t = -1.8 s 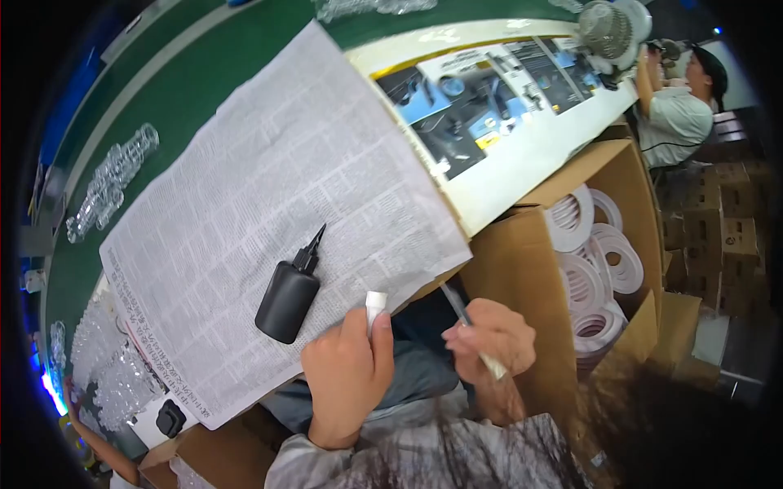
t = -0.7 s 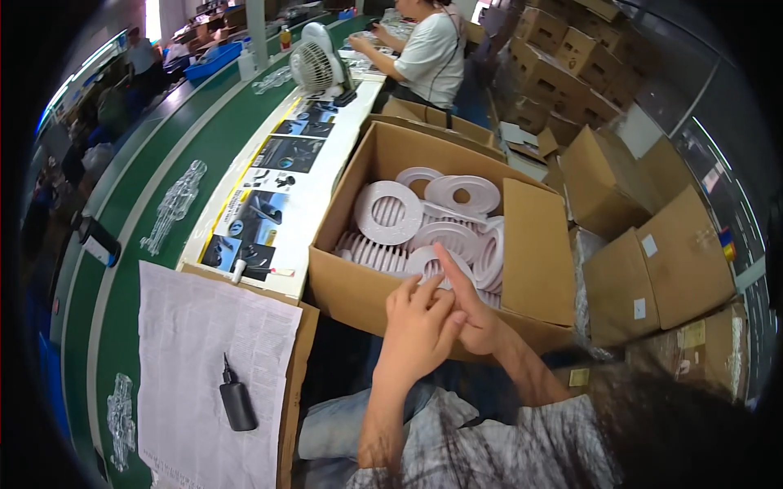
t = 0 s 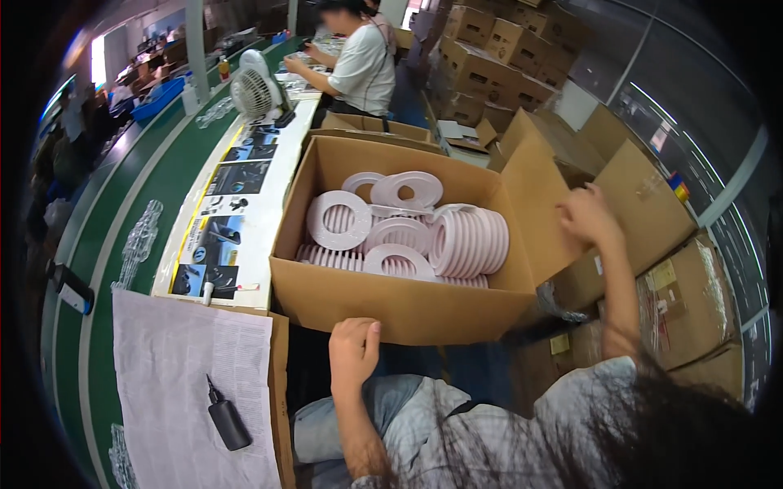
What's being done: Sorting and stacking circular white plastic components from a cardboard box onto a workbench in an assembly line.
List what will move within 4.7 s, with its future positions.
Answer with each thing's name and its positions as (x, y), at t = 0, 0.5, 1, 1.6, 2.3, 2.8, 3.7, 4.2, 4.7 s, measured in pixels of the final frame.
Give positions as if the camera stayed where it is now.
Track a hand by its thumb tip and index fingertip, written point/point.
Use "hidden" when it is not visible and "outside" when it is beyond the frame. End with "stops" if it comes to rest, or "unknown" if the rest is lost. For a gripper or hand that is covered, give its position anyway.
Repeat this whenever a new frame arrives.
white plastic ring: (339, 220) (339, 220) (339, 220) (339, 220) (339, 220) (343, 222) (358, 181) (381, 160) (373, 166)
left hand: (374, 324)/(377, 326) (356, 328)/(353, 310) (333, 332)/(341, 317) (334, 211)/(343, 170) (327, 221)/(323, 201) (329, 217)/(332, 187) (353, 174)/(375, 158) (353, 161)/(362, 124) (348, 166)/(331, 114)
right hand: (561, 220)/(561, 211) (519, 273)/(504, 281) (527, 222)/(525, 225) (418, 246)/(424, 248) (421, 253)/(433, 257) (418, 275)/(435, 273) (420, 273)/(438, 271) (423, 269)/(439, 268) (425, 266)/(438, 266)

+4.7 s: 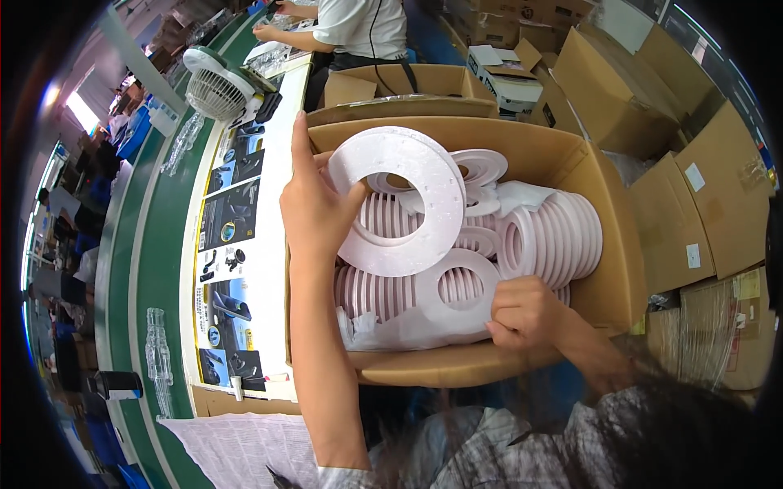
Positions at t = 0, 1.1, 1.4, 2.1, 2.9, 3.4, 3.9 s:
white plastic ring: (394, 202) (409, 213) (446, 252) (513, 219) (511, 226) (537, 202) (553, 203)
white plastic ring: (399, 198) (412, 210) (450, 246) (403, 222) (358, 213) (386, 189) (396, 218)
left hand: (356, 184)/(298, 116) (373, 191)/(329, 121) (425, 224)/(404, 136) (369, 201)/(356, 135) (336, 201)/(319, 170) (390, 201)/(382, 175) (404, 200)/(396, 182)
right hand: (496, 322)/(513, 323) (501, 301)/(505, 301) (543, 242)/(497, 228) (577, 259)/(555, 196) (550, 265)/(550, 198) (572, 252)/(555, 208) (591, 251)/(567, 205)

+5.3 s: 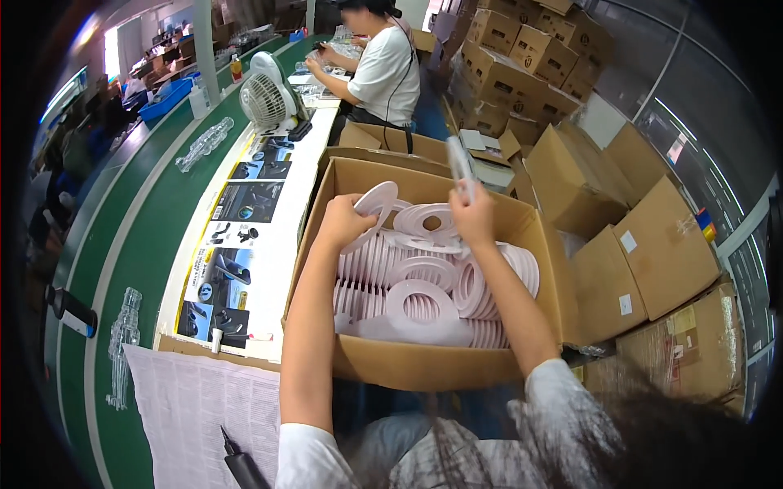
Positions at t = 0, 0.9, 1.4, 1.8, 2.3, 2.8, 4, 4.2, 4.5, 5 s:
small white tube: (217, 340) (217, 340) (217, 340) (217, 340) (217, 340) (217, 340) (217, 340) (217, 340) (204, 338) (250, 278)
white plastic ring: (461, 174) (457, 192) (443, 236) (425, 257) (418, 266) (423, 236) (175, 267) (149, 306) (165, 308) (193, 306)
white plastic ring: (367, 216) (370, 223) (353, 147) (417, 227) (396, 226) (340, 243) (176, 266) (150, 305) (166, 308) (194, 305)
left hand: (373, 219)/(371, 202) (369, 228)/(367, 197) (357, 170)/(331, 133) (399, 245)/(414, 200) (394, 255)/(390, 213) (340, 230)/(302, 225) (147, 290)/(105, 282) (133, 319)/(98, 320) (147, 316)/(111, 308) (170, 310)/(144, 304)
right hand: (451, 200)/(457, 193) (460, 214)/(456, 206) (447, 236)/(444, 229) (418, 247)/(414, 245) (409, 264)/(408, 264) (445, 237)/(437, 228) (215, 245)/(220, 224) (214, 297)/(207, 277) (223, 339)/(222, 336) (254, 281)/(253, 272)

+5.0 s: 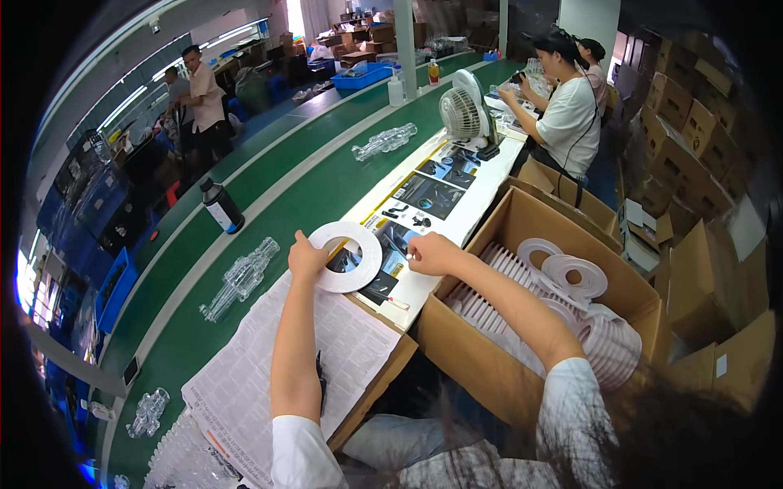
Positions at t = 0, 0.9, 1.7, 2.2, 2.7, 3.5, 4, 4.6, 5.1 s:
white plastic ring: hidden hidden (565, 293) (552, 294) (553, 305) (559, 292) (558, 286) (548, 281) (589, 280)
white plastic ring: hidden hidden (559, 316) (558, 327) (545, 339) (541, 322) (577, 318) (572, 320) (603, 308)
left hand: (321, 251)/(298, 235) (350, 223)/(342, 202) (536, 312)/(546, 283) (543, 321)/(568, 298) (534, 318)/(551, 308) (556, 301)/(555, 271) (570, 283)/(558, 266) (566, 268)/(553, 249) (587, 320)/(603, 272)
right hand: (410, 261)/(412, 254) (508, 297)/(504, 281) (553, 343)/(558, 333) (539, 354)/(543, 348) (530, 365)/(533, 357) (562, 311)/(551, 306) (592, 309)/(580, 307) (598, 307)/(583, 305) (615, 304)/(613, 295)

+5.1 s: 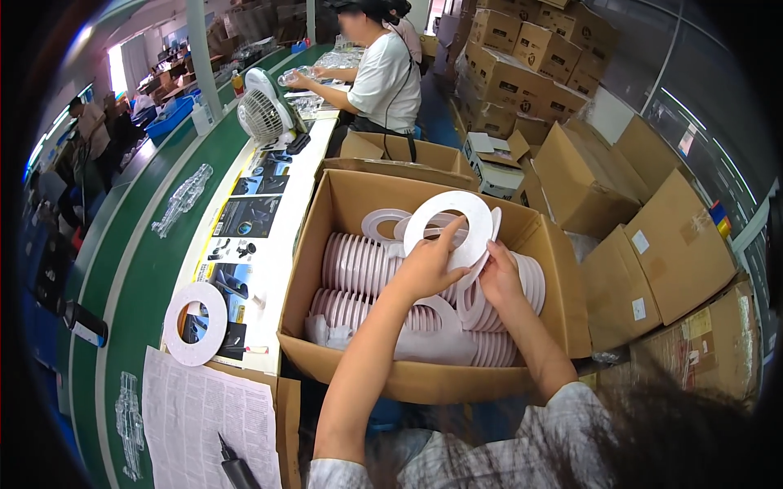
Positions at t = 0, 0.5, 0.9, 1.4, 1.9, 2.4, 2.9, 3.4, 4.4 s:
white plastic ring: (448, 232) (438, 250) (430, 257) (421, 292) (428, 314) (401, 255) (384, 225) (387, 236) hidden
white plastic ring: (480, 251) (473, 255) (462, 251) (448, 269) (455, 276) (489, 243) (478, 235) (457, 240) hidden
left hand: (466, 273)/(461, 217) (451, 250)/(436, 221) (420, 238)/(402, 229) (399, 228)/(392, 227) (442, 279)/(421, 295) (396, 221)/(396, 243) (371, 208)/(379, 217) (342, 210)/(376, 221) (329, 248)/(335, 246)
right hand: (491, 242)/(485, 233) (472, 252)/(473, 241) (443, 280)/(457, 254) (444, 288)/(440, 270) (459, 271)/(444, 267) (502, 246)/(490, 235) (480, 252)/(478, 250) (458, 269)/(459, 265) (322, 285)/(301, 284)

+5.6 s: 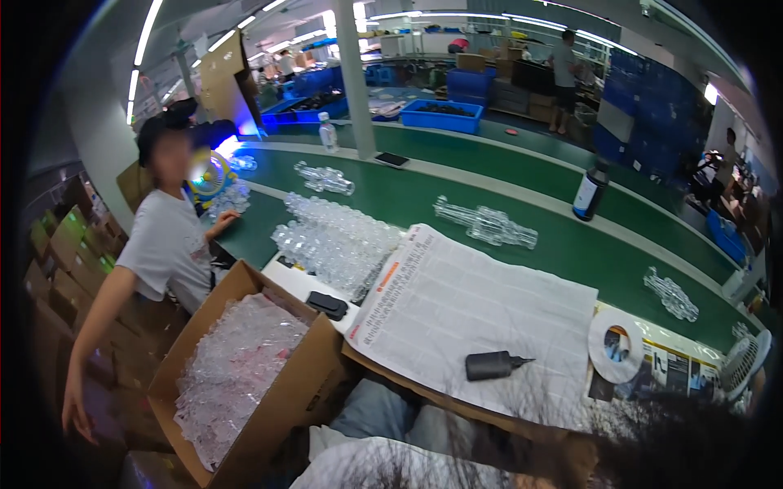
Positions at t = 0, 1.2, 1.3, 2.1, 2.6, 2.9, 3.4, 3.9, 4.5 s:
left hand: (619, 402)/(613, 402) (661, 482)/(646, 482) (655, 486)/(639, 486) outside outside outside outside outside unknown
right hand: (567, 393)/(566, 379) (588, 461)/(593, 452) (580, 464)/(585, 455) outside unknown

